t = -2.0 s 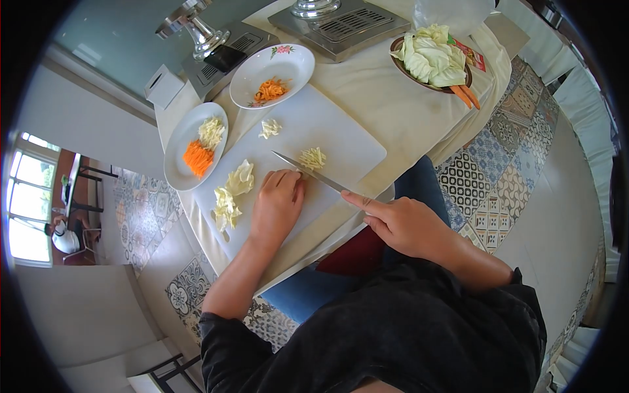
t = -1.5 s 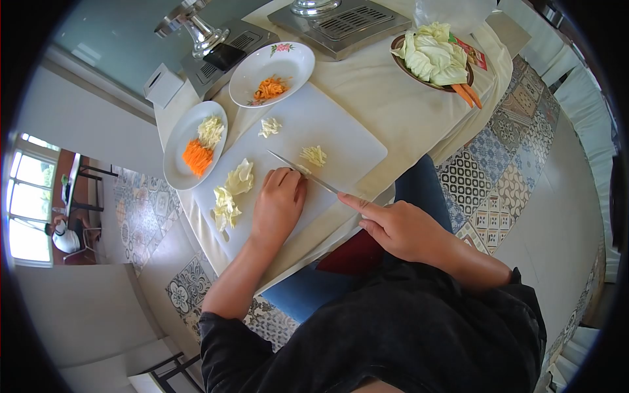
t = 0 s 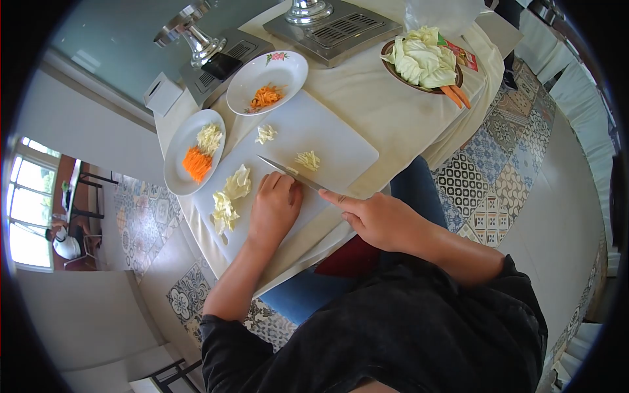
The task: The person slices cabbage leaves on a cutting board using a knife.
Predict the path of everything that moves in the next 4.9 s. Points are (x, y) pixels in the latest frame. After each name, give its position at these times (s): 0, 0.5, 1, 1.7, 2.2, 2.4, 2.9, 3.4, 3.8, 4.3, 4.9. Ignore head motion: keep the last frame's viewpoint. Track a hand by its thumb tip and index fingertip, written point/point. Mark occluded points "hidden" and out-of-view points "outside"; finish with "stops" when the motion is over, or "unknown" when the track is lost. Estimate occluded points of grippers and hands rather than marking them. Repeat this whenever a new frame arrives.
kitchen knife with white handle: (314, 186) (328, 187) (327, 186) (317, 186) (329, 192) (332, 192) (321, 191) (324, 188) (381, 169) (383, 182) (380, 173)
folded cabbage leaf strip: (292, 175) hidden hidden (292, 178) (295, 177) (293, 177) (291, 177) (288, 178) (287, 179) (284, 178) (281, 187)
left hand: (295, 189)/(293, 185) (293, 187)/(291, 170) (293, 187)/(293, 169) (299, 188)/(295, 186) (300, 187)/(295, 185) (300, 186)/(296, 182) (294, 196)/(291, 179) (294, 194)/(284, 164) (291, 187)/(284, 171) (304, 180)/(299, 170) (281, 195)/(269, 184)
right hand: (346, 216)/(323, 190) (368, 221)/(340, 197) (364, 220)/(338, 195) (350, 222)/(327, 190) (362, 224)/(340, 195) (362, 218)/(339, 191) (357, 218)/(330, 194) (361, 215)/(333, 189) (402, 190)/(382, 162) (405, 201)/(385, 175) (404, 193)/(384, 166)

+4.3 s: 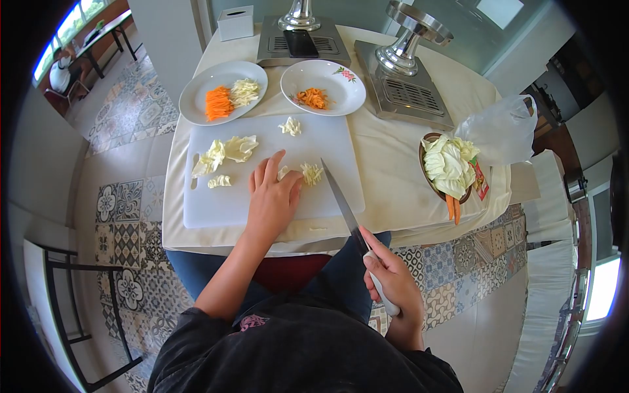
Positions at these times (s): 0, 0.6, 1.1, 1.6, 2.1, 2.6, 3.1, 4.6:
kitchen knife with white handle: (357, 234) (360, 226) (332, 218) (313, 214) (310, 214) (313, 208) (315, 214) (307, 206)
left hand: (296, 188)/(299, 177) (271, 185)/(268, 170) (281, 189)/(282, 174) (289, 191)/(293, 184) (288, 192)/(291, 182) (289, 190)/(292, 182) (286, 189)/(285, 180) (288, 189)/(290, 184)
right hand: (364, 260)/(361, 230) (368, 253)/(366, 222) (341, 256)/(339, 221) (323, 253)/(322, 219) (320, 256)/(319, 221) (323, 243)/(319, 212) (328, 254)/(325, 221) (315, 243)/(313, 214)

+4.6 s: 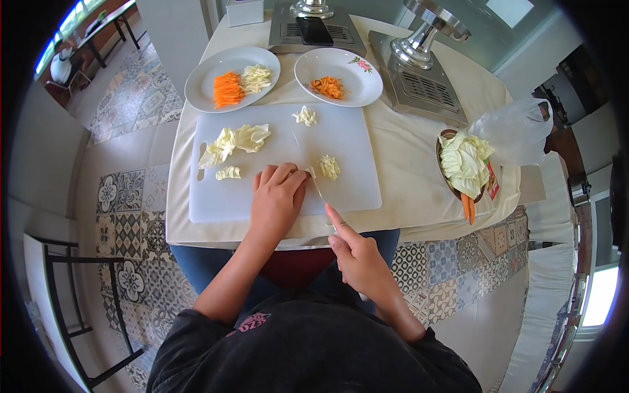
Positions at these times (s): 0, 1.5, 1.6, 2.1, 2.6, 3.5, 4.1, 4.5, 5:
kitchen knife with white handle: (323, 201) (334, 209) (332, 209) (387, 222) (466, 215) (330, 210) (329, 206) (334, 213) (329, 205)
right hand: (331, 241)/(329, 210) (344, 251)/(344, 216) (343, 251)/(342, 216) (382, 241)/(391, 205) (447, 231)/(464, 212) (338, 250)/(337, 213) (338, 250)/(337, 213) (345, 259)/(344, 220) (345, 250)/(339, 216)

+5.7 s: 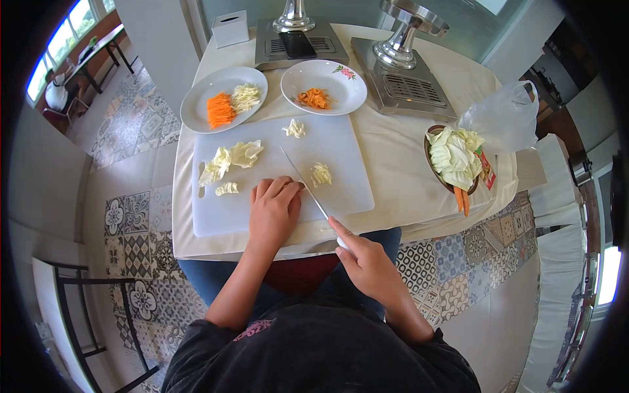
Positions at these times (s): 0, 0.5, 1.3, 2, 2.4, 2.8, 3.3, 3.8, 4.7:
kitchen knife with white handle: (322, 211) (321, 215) (317, 209) (321, 207) (319, 207) (313, 199) (327, 202) (326, 206) (322, 206)
left hand: (295, 195)/(300, 189) (296, 195)/(299, 188) (293, 196)/(297, 188) (298, 196)/(301, 189) (298, 195)/(300, 187) (299, 193)/(299, 187) (296, 194)/(303, 182) (296, 196)/(307, 177) (297, 197)/(302, 186)
right hand: (339, 251)/(332, 217) (336, 256)/(331, 220) (334, 250)/(326, 216) (337, 248)/(333, 213) (332, 247)/(328, 212) (326, 238)/(320, 206) (343, 238)/(329, 211) (342, 244)/(328, 216) (334, 244)/(330, 209)

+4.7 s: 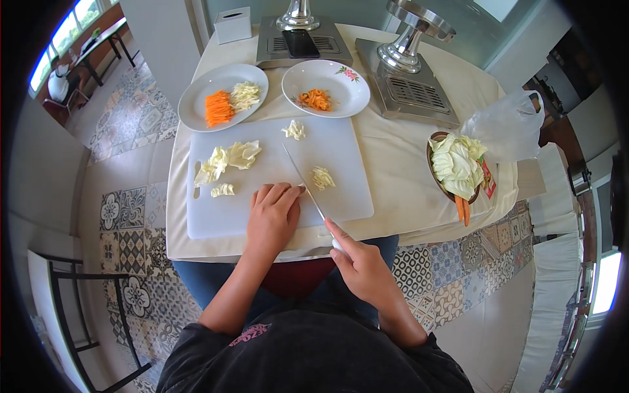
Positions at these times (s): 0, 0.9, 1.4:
right hand: (332, 252)/(329, 216) (338, 263)/(335, 227) (329, 252)/(326, 219)

